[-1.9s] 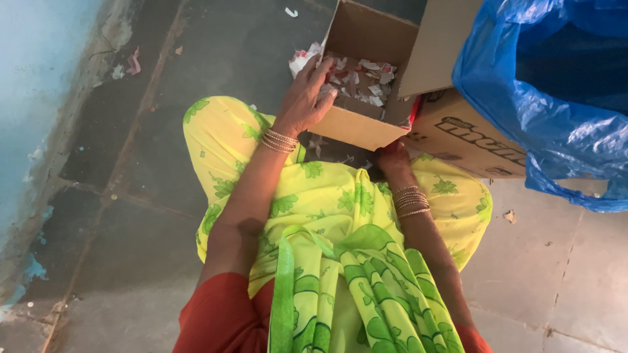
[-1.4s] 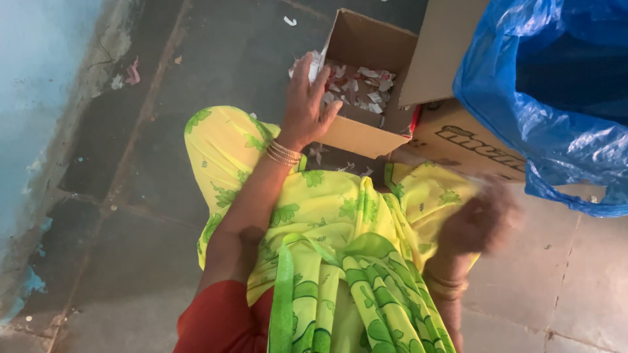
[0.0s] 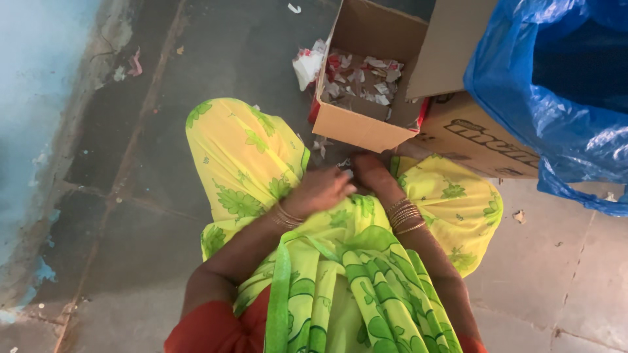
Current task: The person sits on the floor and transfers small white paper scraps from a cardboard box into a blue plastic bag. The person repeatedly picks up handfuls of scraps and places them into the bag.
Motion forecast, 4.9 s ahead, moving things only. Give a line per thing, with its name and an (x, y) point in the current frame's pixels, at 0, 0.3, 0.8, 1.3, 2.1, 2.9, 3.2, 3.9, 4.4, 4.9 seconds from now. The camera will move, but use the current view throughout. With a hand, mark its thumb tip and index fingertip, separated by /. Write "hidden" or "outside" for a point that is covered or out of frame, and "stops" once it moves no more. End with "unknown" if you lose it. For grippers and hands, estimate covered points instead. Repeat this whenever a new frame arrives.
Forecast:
left hand: (349, 189)/(339, 182) (328, 156)/(328, 155) (336, 154)/(334, 158) (342, 161)/(341, 164) (356, 174)/(353, 172) (365, 178)/(370, 179) (356, 162)/(360, 155) (372, 181)/(378, 182) (353, 153)/(355, 149) (345, 142)/(346, 136)
right hand: (356, 169)/(353, 164) (346, 174)/(346, 159) (334, 166)/(336, 160) (347, 173)/(349, 164) (357, 158)/(358, 152) (360, 176)/(356, 162) (357, 173)/(359, 160) (366, 162)/(368, 157) (361, 168)/(361, 155) (349, 170)/(350, 153)

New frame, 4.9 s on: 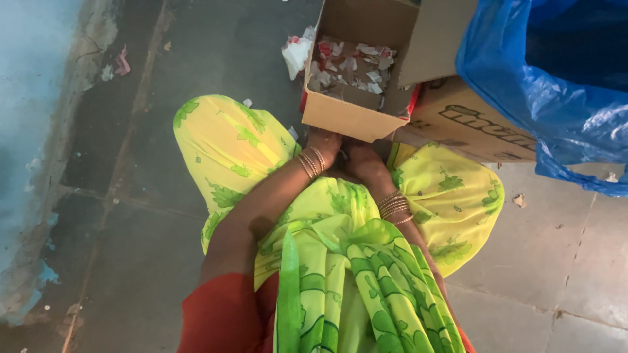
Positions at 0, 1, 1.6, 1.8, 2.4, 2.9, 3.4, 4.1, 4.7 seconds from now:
left hand: (337, 132)/(338, 126) (330, 70)/(329, 34) (322, 55)/(335, 33) (326, 55)/(338, 35) (331, 64)/(342, 33) (329, 60)/(336, 27) stops
right hand: (343, 161)/(343, 144) (320, 155)/(304, 139) (325, 157)/(319, 142) (329, 153)/(328, 144) (612, 169)/(622, 175) (346, 166)/(351, 146) (345, 166)/(345, 159) (354, 160)/(354, 149) (353, 157)/(354, 147)

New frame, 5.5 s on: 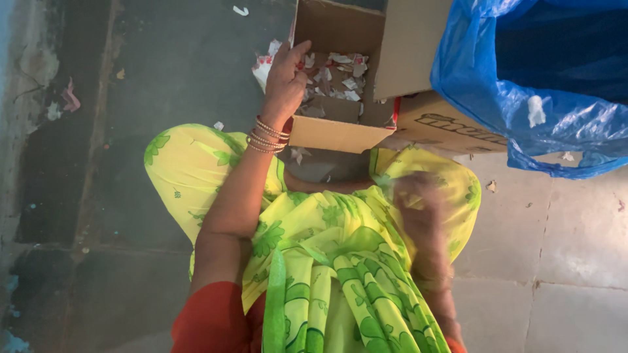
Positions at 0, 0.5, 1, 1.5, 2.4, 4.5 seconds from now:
white oblong paper scrap: (536, 111) (536, 111) (516, 111) (511, 108) (530, 69) hidden
right hand: (404, 195)/(401, 188) (553, 141)/(574, 128) (526, 127)/(522, 124) (511, 125)/(515, 114) (545, 100)/(562, 91) (518, 56)/(525, 45)

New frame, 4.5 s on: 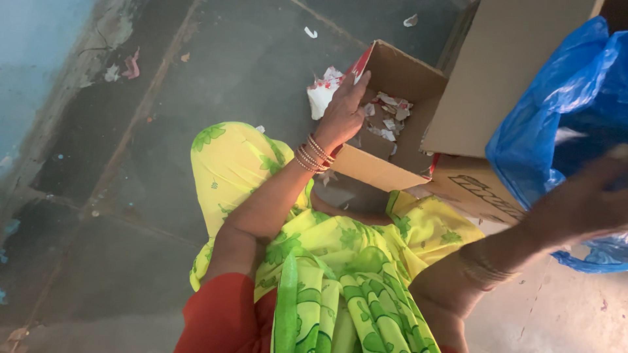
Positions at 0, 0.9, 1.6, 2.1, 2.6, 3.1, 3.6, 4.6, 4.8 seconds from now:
right hand: (588, 155)/(594, 147) (359, 154)/(358, 151) (348, 114)/(348, 91) (346, 115)/(346, 94) (345, 106)/(346, 88) (351, 100)/(356, 89) (371, 111)/(383, 103) (354, 96)/(358, 87) (369, 99)/(377, 91)

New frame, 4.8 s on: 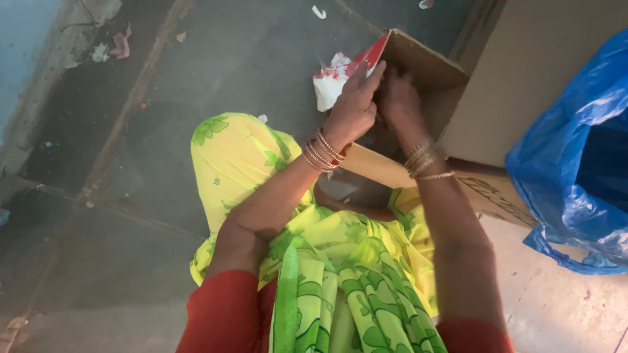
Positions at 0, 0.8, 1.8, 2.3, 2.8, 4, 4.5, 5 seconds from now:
bunch of crumpled white paper scraps: hidden hidden (396, 74) (394, 79) (392, 83) (396, 86) (398, 85) (398, 93)
left hand: (368, 102)/(381, 61) (365, 93)/(379, 54) (368, 98)/(383, 59) (387, 94)/(389, 66) (380, 83)/(382, 74) (385, 86)/(378, 83) (387, 87)/(379, 86) (387, 91)/(383, 86)
right hand: (377, 89)/(385, 80) (348, 99)/(342, 90) (393, 81)/(397, 78) (393, 87)/(395, 67) (384, 92)/(404, 59) (617, 180)/(601, 179) (606, 189)/(619, 178) (407, 101)/(423, 82)

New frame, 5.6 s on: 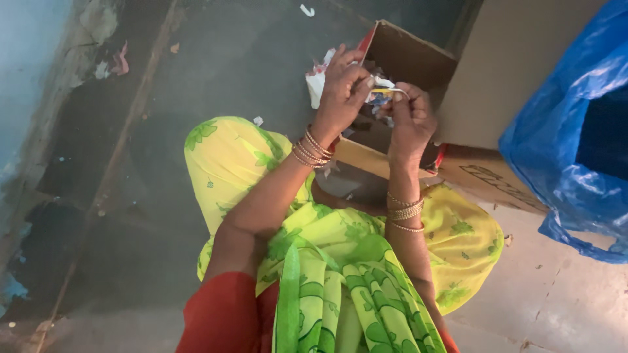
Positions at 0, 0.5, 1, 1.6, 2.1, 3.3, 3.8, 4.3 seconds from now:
small open cardboard box with red sides: (391, 101) (391, 101) (391, 101) (391, 101) (391, 101) (386, 114) stops
bunch of crumpled white paper scraps: (384, 85) (381, 83) (383, 86) (384, 92) (388, 111) hidden hidden hidden
small white paper scrap: (399, 92) (413, 92) (487, 157) hidden hidden hidden hidden hidden
left hand: (370, 82)/(366, 79) (368, 82)/(363, 79) (370, 85)/(364, 83) (373, 90)/(368, 86) (372, 88)/(371, 71) (357, 84)/(360, 55) (358, 84)/(362, 53) (368, 89)/(375, 68)
right hand: (399, 94)/(399, 87) (413, 95)/(412, 90) (505, 177)/(498, 160) (400, 118)/(417, 94) (400, 115)/(405, 104) (358, 104)/(360, 79) (360, 90)/(364, 86) (389, 79)/(386, 77)

